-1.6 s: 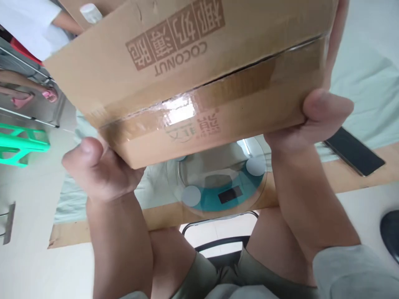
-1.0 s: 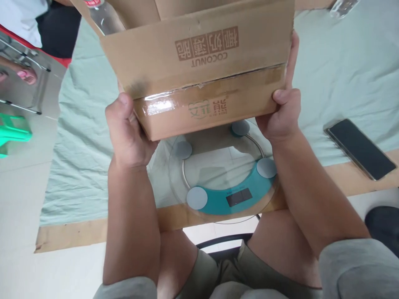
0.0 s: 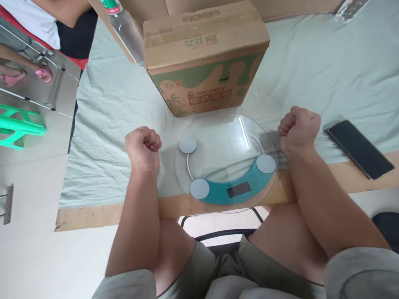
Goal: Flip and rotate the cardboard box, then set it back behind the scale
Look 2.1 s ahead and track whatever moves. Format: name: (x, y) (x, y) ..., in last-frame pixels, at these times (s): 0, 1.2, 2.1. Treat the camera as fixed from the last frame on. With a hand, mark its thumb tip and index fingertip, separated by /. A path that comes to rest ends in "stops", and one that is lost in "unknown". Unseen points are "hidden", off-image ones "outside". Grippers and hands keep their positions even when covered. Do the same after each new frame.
brown and green cardboard box: (206, 58) (206, 58) (246, 152)
left hand: (155, 124)/(140, 144) (155, 103)/(147, 93) (179, 252)/(133, 145)
right hand: (285, 99)/(300, 123) (253, 80)/(263, 61) (315, 166)/(348, 96)

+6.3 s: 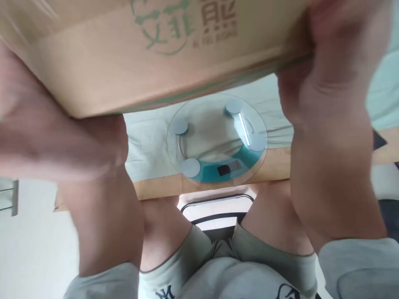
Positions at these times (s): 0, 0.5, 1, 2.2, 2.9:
brown and green cardboard box: (175, 46) (188, 42) (200, 48) (198, 45) (198, 45)
right hand: (294, 6)/outside (248, 62)/outside (246, 51)/(253, 12) (259, 89)/(275, 109) (259, 94)/(277, 106)

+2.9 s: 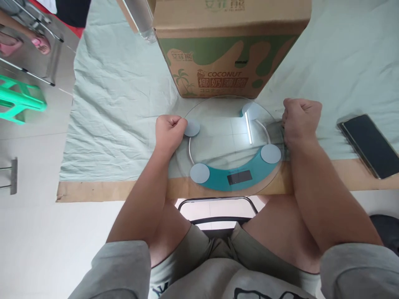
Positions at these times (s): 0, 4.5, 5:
brown and green cardboard box: (228, 43) hidden (252, 109)

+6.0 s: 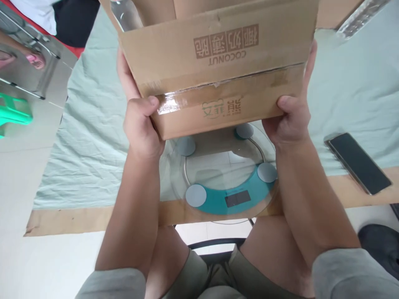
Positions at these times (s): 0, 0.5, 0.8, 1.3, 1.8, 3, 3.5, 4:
brown and green cardboard box: (221, 66) (216, 63) (210, 65) (212, 69) (212, 69) (212, 69) (207, 84) (202, 71)
left hand: (151, 106)/(134, 49) (159, 100)/(160, 81) (167, 105)/(158, 80) (162, 112)/(162, 114) (164, 150)/(127, 169) (157, 93)/(136, 63) (166, 88)/(159, 54) unknown
right hand: (274, 104)/(292, 37) (267, 87)/(272, 45) (256, 86)/(260, 65) (242, 104)/(244, 90) (281, 127)/(285, 136) (258, 97)/(271, 78) (240, 107)/(252, 58) (271, 130)/(301, 35)

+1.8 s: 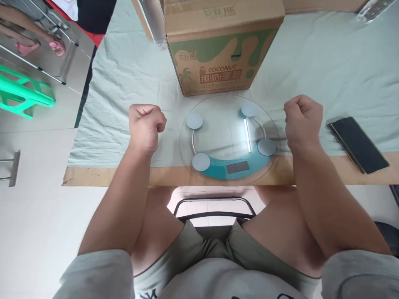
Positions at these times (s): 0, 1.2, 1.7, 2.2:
brown and green cardboard box: (221, 43) (221, 43) (215, 59) (210, 40)
left hand: (175, 114)/(143, 129) (169, 67)/(153, 40) (179, 59)/(173, 30) unknown
right hand: (281, 105)/(283, 113) (261, 77)/(275, 57) (244, 83)/(258, 37) (267, 96)/(298, 7)

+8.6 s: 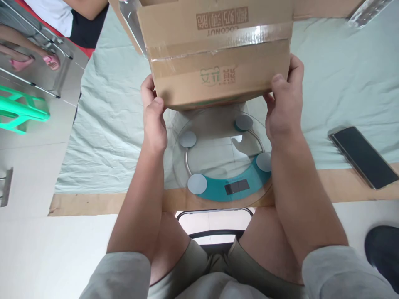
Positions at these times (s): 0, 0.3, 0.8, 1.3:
left hand: (164, 90)/(160, 83) (172, 101)/(169, 89) (165, 102)/(166, 93) (167, 137)/(151, 145)
right hand: (268, 82)/(275, 58) (254, 90)/(269, 51) (258, 89)/(263, 76) (286, 115)/(300, 130)

